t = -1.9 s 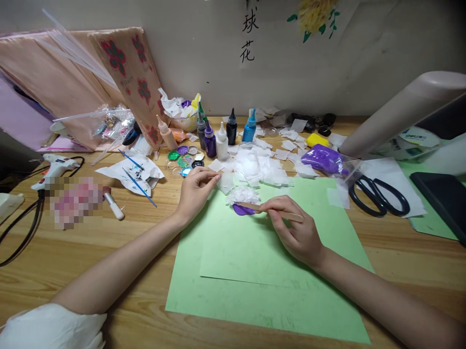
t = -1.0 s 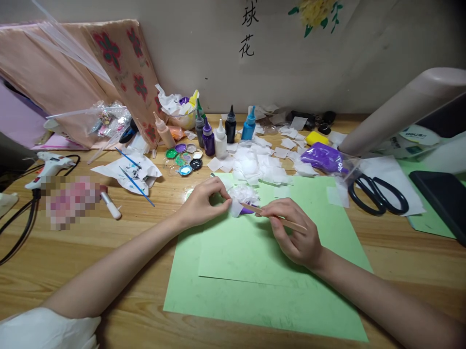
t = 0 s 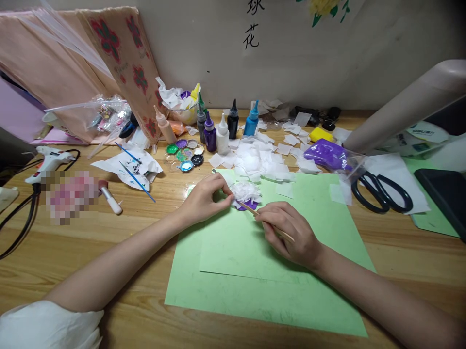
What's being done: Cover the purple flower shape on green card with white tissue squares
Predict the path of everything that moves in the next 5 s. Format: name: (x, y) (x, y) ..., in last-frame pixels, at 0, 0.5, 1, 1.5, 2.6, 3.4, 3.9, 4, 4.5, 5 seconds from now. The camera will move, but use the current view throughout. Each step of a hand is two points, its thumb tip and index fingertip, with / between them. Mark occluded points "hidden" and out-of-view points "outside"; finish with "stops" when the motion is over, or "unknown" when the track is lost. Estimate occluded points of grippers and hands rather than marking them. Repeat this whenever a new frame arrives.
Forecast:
wooden craft stick: (267, 221) (266, 214) (278, 224) (270, 222) (274, 209) (266, 216) (271, 209) (275, 213) (274, 214) (314, 228)
white tissue square: hidden hidden (227, 177) (227, 179) (238, 205) (236, 201) (238, 197) hidden hidden hidden
white tissue square: hidden hidden hidden hidden hidden hidden (228, 177) (228, 177) (228, 177) (253, 208)
left hand: (231, 197)/(229, 198) (222, 180)/(223, 183) (223, 184)/(217, 180) (221, 179)/(216, 184) (232, 199)/(226, 201) (231, 195)/(224, 198) (220, 180)/(217, 179) (220, 180)/(216, 178) (221, 178)/(218, 180) (244, 205)/(242, 209)
right hand: (264, 221)/(256, 221) (267, 214)/(257, 215) (275, 225)/(265, 226) (271, 224)/(260, 224) (275, 211)/(265, 210) (265, 217)/(255, 218) (272, 209)/(261, 209) (275, 214)/(264, 212) (277, 216)/(267, 217) (315, 225)/(301, 229)

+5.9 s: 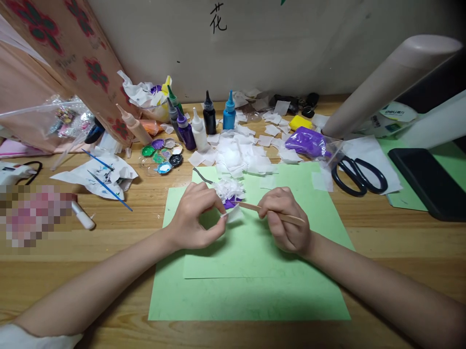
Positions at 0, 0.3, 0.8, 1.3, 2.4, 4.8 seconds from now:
wooden craft stick: (272, 213) (268, 206) (263, 201) (279, 213) (261, 195) hidden
white tissue square: (234, 214) (235, 211) (234, 207) (232, 198) (222, 192) hidden
left hand: (225, 214)/(221, 217) (227, 210)/(224, 214) (225, 208)/(223, 210) (224, 198)/(222, 201) (212, 185)/(211, 190) (201, 180)/(212, 165)
right hand: (268, 211)/(260, 216) (267, 205)/(258, 210) (263, 200)/(254, 204) (271, 211)/(262, 214) (261, 192)/(251, 199) unknown

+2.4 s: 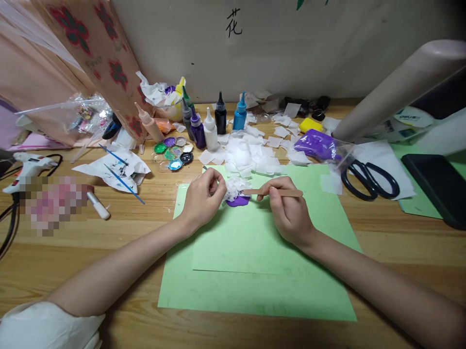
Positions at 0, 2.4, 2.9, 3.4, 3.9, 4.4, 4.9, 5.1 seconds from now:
wooden craft stick: (271, 193) hidden hidden (329, 169) (316, 198) (305, 224) (296, 188) (285, 200)
white tissue square: hidden hidden hidden (293, 152) (228, 198) (237, 210) (245, 221) (243, 218)
left hand: (222, 182)/(220, 187) (212, 176)/(223, 162) (211, 198)/(226, 177) (208, 193)/(221, 177) (227, 207)/(225, 198) (230, 209)/(228, 219) (235, 218)/(234, 221) (234, 217)/(232, 221)

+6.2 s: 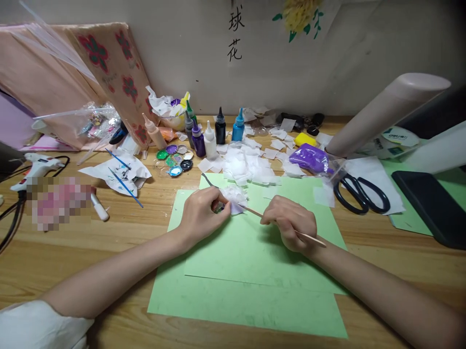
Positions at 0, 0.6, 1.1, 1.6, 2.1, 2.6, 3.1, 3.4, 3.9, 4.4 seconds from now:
wooden craft stick: (282, 225) (266, 221) (266, 205) (285, 221) (282, 213) (270, 208) (268, 203) (268, 204) (287, 229) (265, 221)
white tissue square: hidden hidden hidden hidden hidden (240, 202) (237, 207) (242, 218) (235, 208) (234, 202)
left hand: (227, 203)/(223, 209) (227, 202)/(221, 208) (216, 190)/(216, 202) (221, 189)/(231, 184) (220, 189)/(230, 175) (221, 199)/(235, 206) (227, 205)/(236, 216) (228, 209)/(239, 220) (224, 202)/(235, 205) (224, 201)/(232, 205)
right hand: (278, 217)/(262, 228) (254, 213)/(247, 220) (256, 190)/(250, 207) (282, 205)/(265, 225) (279, 196)/(263, 217) (262, 193)/(253, 210) (261, 190)/(254, 205) (261, 191)/(254, 205) (282, 218)/(269, 232) (253, 213)/(252, 222)

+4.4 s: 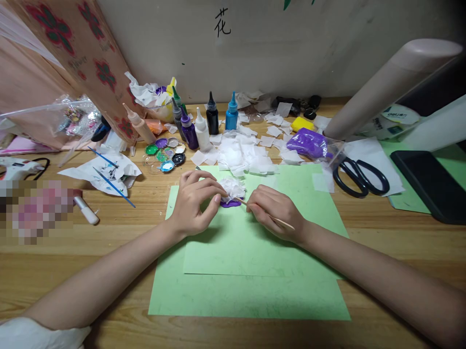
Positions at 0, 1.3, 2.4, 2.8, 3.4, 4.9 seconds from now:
wooden craft stick: (265, 213) (273, 229) (268, 220) (258, 227) (260, 210) (280, 223)
white tissue square: hidden (197, 157) (226, 205) (223, 205) (224, 198) hidden
left hand: (220, 195)/(229, 199) (205, 175)/(205, 162) (211, 207)/(228, 204) (211, 206)/(227, 202) (206, 201)/(219, 200) (243, 183)/(242, 175)
right hand: (251, 205)/(251, 215) (262, 221)/(259, 234) (259, 214)/(249, 224) (245, 220)/(242, 228) (246, 201)/(246, 214) (279, 214)/(263, 228)

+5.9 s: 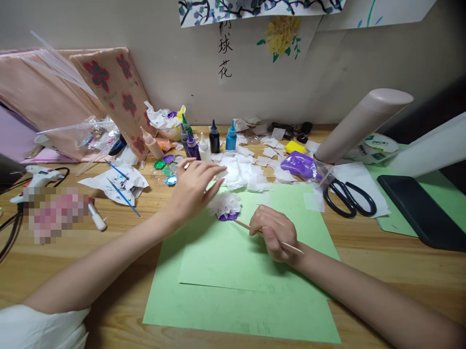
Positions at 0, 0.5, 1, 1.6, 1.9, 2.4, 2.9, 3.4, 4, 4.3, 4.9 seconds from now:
wooden craft stick: (269, 237) (255, 234) (249, 224) (248, 222) (256, 235) (246, 236) (245, 233) (246, 222) (250, 237) (252, 244) (307, 196)
white tissue square: (222, 174) (209, 211) (220, 223) (223, 224) (222, 219) (220, 218) (221, 216) (215, 207) hidden hidden hidden
left hand: (223, 179)/(227, 171) (203, 204)/(208, 202) (218, 217)/(219, 217) (219, 217)/(219, 220) (218, 211)/(218, 211) (217, 210)/(216, 211) (217, 209)/(215, 210) (208, 201)/(210, 206) (212, 219)/(220, 221) (211, 219)/(220, 221) (245, 182)/(243, 167)
right hand: (265, 227)/(253, 242) (246, 227)/(240, 238) (241, 220)/(236, 228) (240, 220)/(236, 226) (248, 228)/(240, 235) (236, 234)/(232, 239) (234, 232)/(231, 235) (228, 211)/(233, 224) (224, 212)/(229, 224) (240, 233)/(237, 242) (301, 180)/(285, 191)

